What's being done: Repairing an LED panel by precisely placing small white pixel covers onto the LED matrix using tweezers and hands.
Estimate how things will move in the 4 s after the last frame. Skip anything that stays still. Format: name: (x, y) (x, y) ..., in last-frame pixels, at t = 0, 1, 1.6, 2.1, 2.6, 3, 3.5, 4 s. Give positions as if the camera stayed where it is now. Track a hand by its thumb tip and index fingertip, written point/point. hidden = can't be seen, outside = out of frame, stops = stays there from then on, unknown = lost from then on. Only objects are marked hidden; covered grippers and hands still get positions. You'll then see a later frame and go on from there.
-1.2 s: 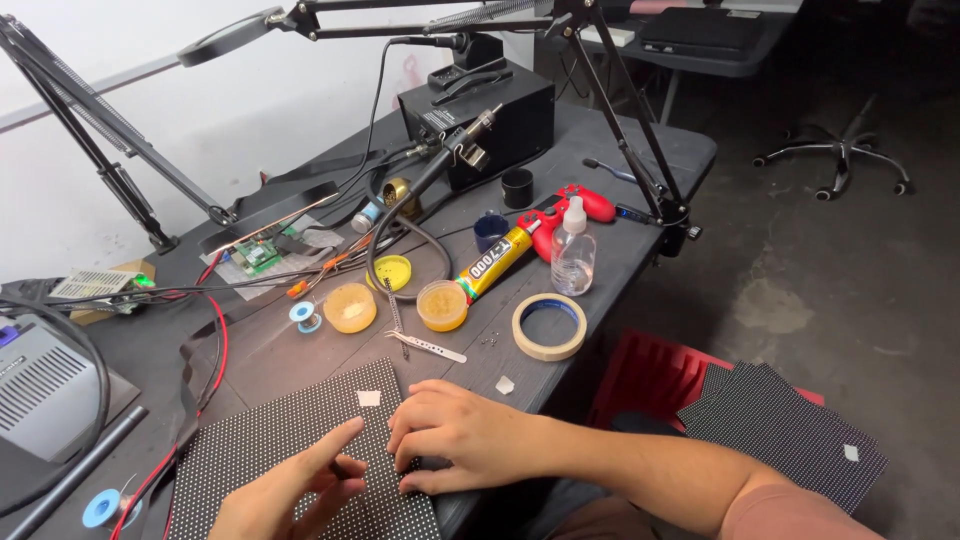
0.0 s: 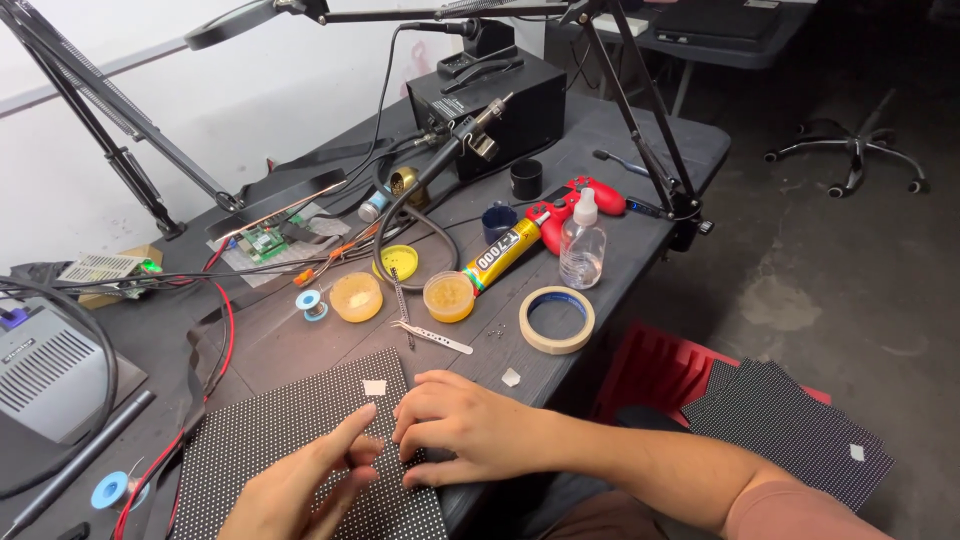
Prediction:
small black precision screwdriver with purple cap: hidden hidden hidden hidden hidden hidden (298, 442) (276, 442)
left hand: (366, 479)/(372, 412) (366, 481)/(361, 411) (352, 469)/(357, 409) (360, 469)/(361, 428) (347, 466)/(348, 418) (357, 464)/(352, 417) (318, 438)/(300, 391) (273, 425)/(252, 402)
right hand: (408, 486)/(409, 460) (390, 512)/(379, 488) (372, 514)/(374, 490) (364, 496)/(347, 472) (367, 498)/(366, 482) (369, 494)/(374, 476) (367, 491)/(372, 485) (361, 479)/(369, 481)

